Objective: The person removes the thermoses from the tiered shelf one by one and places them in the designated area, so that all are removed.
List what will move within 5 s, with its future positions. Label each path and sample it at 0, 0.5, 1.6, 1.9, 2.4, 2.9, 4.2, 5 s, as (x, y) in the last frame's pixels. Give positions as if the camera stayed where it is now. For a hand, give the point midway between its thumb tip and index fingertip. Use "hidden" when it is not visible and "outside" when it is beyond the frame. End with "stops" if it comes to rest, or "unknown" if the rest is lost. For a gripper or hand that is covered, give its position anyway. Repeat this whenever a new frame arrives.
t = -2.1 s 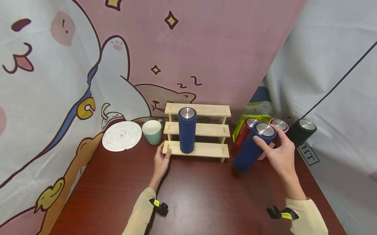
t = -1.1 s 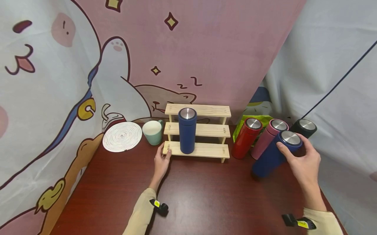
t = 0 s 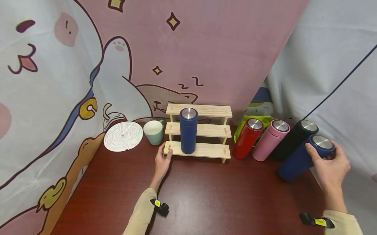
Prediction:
right hand: (323, 143) (324, 143) (331, 140) (327, 126) (301, 113) (274, 112) (223, 116) (200, 118)

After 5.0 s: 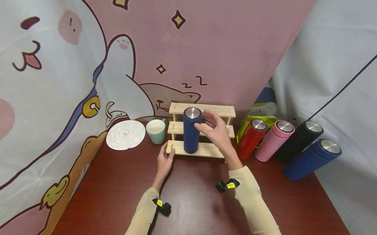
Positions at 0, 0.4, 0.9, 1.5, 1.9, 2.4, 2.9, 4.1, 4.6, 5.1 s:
blue thermos with steel lid: (191, 131) (191, 131) (192, 131) (200, 131) (208, 132) (219, 136) (229, 140) (258, 155) (271, 157) (280, 160)
right hand: (203, 118) (198, 118) (195, 121) (204, 122) (212, 124) (225, 128) (237, 131) (268, 146) (281, 149) (289, 153)

